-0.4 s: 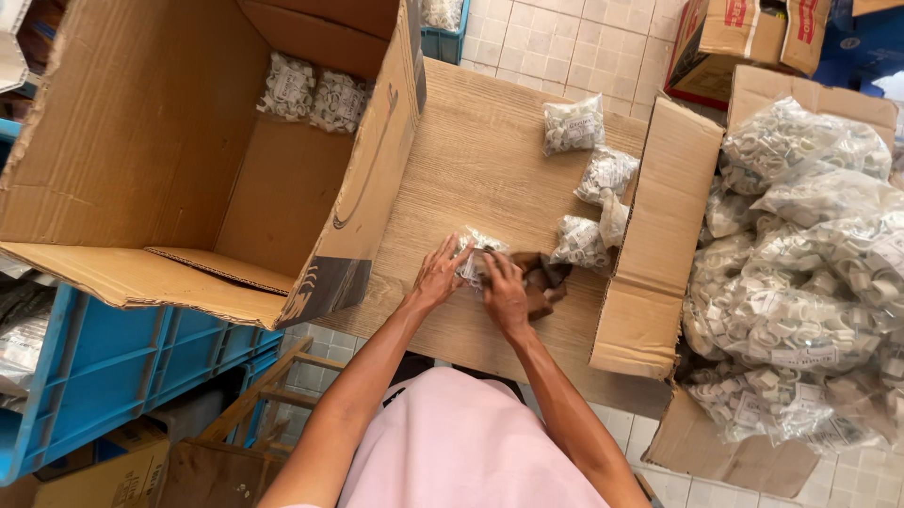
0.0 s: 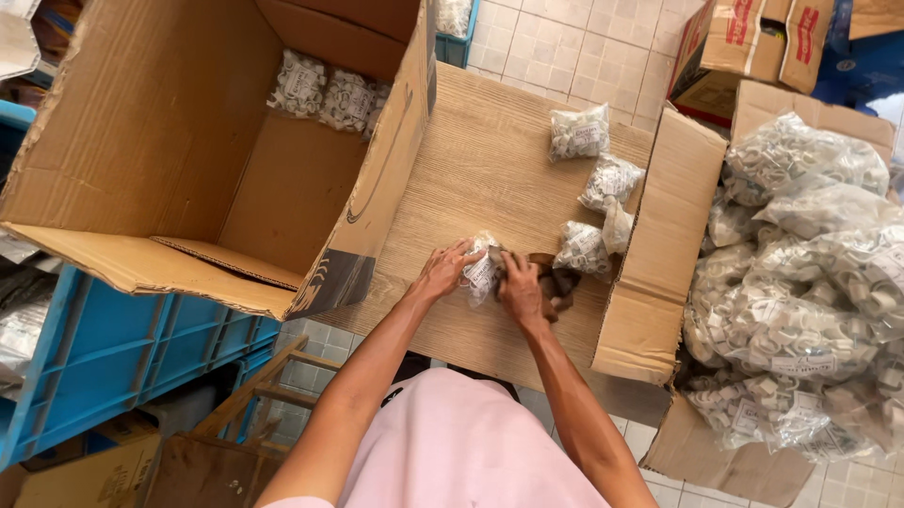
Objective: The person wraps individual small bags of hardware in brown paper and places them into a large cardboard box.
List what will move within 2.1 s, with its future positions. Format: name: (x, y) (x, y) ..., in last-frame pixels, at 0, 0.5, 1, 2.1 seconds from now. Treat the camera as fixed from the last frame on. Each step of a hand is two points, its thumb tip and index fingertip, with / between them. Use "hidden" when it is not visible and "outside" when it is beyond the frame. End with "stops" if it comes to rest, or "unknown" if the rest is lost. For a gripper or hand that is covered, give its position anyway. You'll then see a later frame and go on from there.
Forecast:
right hand: (505, 280)/(501, 253) (503, 282)/(498, 256) (487, 292)/(481, 263) (500, 276)/(495, 247)

